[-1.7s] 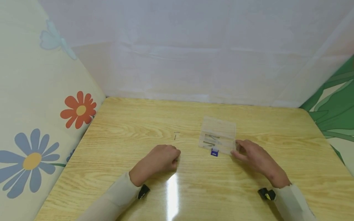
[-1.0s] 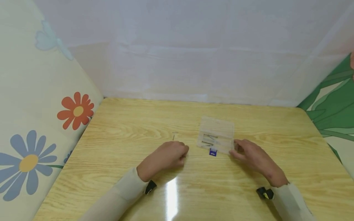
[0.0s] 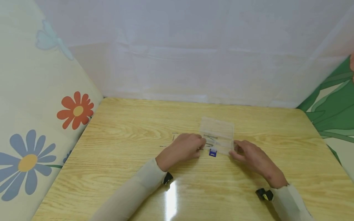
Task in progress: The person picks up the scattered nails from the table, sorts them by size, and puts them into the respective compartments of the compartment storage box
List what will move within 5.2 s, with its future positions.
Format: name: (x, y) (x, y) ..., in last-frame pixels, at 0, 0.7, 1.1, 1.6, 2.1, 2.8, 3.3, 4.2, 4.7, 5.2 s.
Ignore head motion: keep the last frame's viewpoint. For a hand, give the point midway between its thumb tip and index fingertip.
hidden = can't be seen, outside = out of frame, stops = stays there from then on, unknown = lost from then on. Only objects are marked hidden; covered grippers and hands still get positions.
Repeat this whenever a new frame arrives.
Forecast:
long metal nail: (202, 149) (210, 143) (209, 144) hidden hidden hidden hidden hidden hidden hidden
left hand: (190, 149) (200, 142) (197, 142) (188, 147) (178, 148) (160, 147) (152, 146) (154, 147) (154, 146) (154, 149)

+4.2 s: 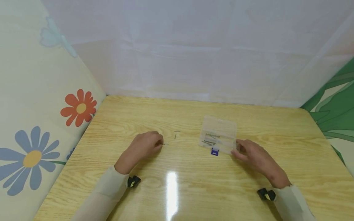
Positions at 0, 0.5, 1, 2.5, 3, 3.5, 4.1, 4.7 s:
short metal nail: (165, 144) (165, 145) (168, 146) (204, 147) (218, 144) (221, 145) (224, 147) (224, 147)
left hand: (155, 145) (155, 144) (156, 147) (192, 148) (205, 145) (212, 143) (211, 142) (198, 142)

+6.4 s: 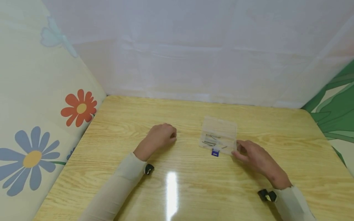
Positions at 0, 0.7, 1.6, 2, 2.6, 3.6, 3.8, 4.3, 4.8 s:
left hand: (168, 139) (165, 137) (166, 140) (170, 140) (181, 140) (206, 142) (212, 144) (221, 143) (212, 141)

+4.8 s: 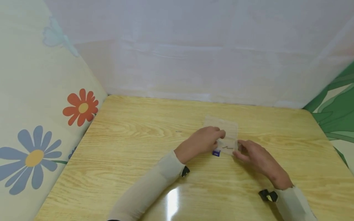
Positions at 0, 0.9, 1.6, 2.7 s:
left hand: (214, 141) (190, 137) (172, 132) (170, 132)

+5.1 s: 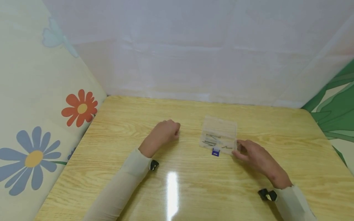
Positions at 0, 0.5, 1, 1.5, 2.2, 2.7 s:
left hand: (168, 134) (178, 135) (190, 138) (204, 143) (215, 143) (208, 139)

